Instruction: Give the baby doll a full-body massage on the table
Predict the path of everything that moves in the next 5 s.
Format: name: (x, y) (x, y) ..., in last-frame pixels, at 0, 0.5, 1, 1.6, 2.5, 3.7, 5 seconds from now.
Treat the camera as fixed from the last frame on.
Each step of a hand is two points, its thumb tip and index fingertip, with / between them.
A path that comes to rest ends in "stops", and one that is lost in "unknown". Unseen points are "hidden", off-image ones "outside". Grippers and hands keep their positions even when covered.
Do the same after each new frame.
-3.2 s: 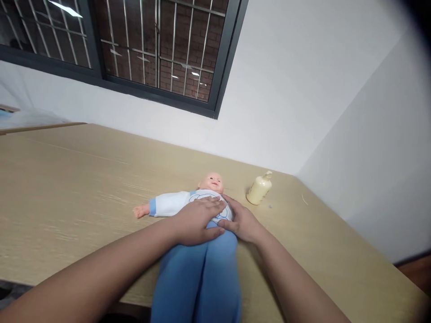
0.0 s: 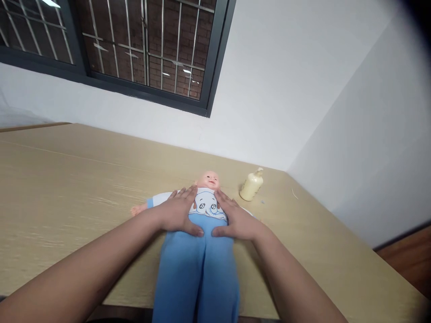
baby doll in white top and blue pants: (203, 228) (205, 230) (204, 227) (205, 227) (206, 225) (204, 222) (205, 213)
left hand: (202, 235)/(197, 188) (214, 252)/(226, 209) (199, 226)/(200, 190) (202, 227)/(199, 191) unknown
right hand: (212, 235)/(215, 192) (219, 237)/(219, 192) (220, 232)/(219, 190) (191, 242)/(200, 195) (225, 211)/(220, 191) (228, 210)/(227, 199) (253, 210)/(255, 210)

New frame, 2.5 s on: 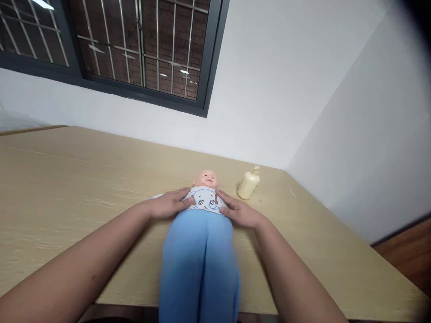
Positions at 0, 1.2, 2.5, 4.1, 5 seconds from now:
baby doll in white top and blue pants: (203, 224) (201, 221) (202, 212) stops
right hand: (221, 210)/(217, 191) (225, 209)/(224, 198) (250, 208)/(252, 209) (253, 199)/(251, 199) (248, 208)/(252, 206)

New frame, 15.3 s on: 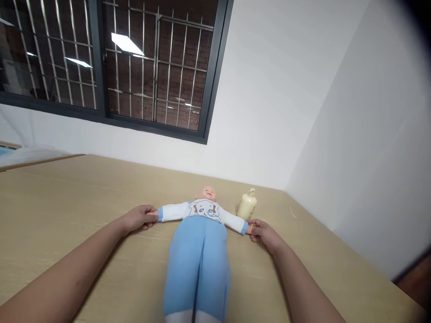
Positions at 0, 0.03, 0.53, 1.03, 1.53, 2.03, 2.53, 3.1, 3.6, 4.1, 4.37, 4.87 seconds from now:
right hand: (250, 230)/(247, 224) (250, 230)/(247, 224) (252, 231)/(247, 224) (248, 232)/(245, 225) (250, 229)/(245, 225) (252, 234)/(248, 220) (250, 224)/(252, 224) (239, 214)/(241, 206) (231, 218)/(237, 201) (214, 230)/(215, 212) (212, 217)/(211, 216) (232, 210)/(241, 206)

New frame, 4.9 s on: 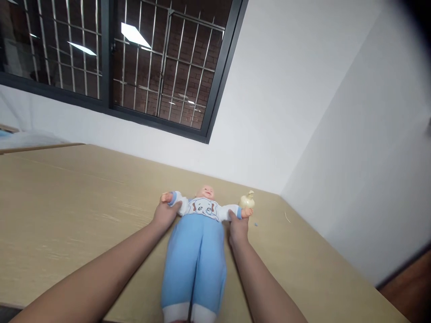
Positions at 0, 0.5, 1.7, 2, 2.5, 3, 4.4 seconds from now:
left hand: (180, 202)/(177, 196) (191, 211)/(190, 196) (187, 206)/(185, 195) (195, 219)/(194, 199) (177, 199)/(175, 197) (186, 206)/(183, 194) (190, 212)/(186, 192)
right hand: (231, 210)/(239, 207) (216, 214)/(223, 203) (223, 213)/(231, 200) (209, 220)/(214, 203) (232, 207)/(236, 204) (223, 212)/(232, 200) (221, 213)/(232, 199)

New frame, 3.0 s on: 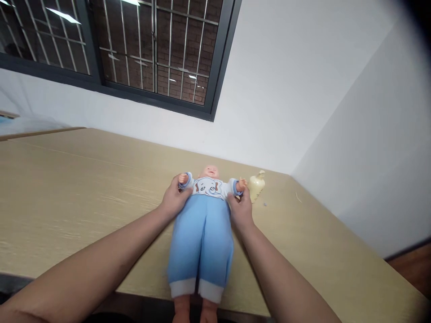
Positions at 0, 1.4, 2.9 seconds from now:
left hand: (191, 187)/(187, 176) (196, 193)/(190, 173) (202, 203)/(202, 182)

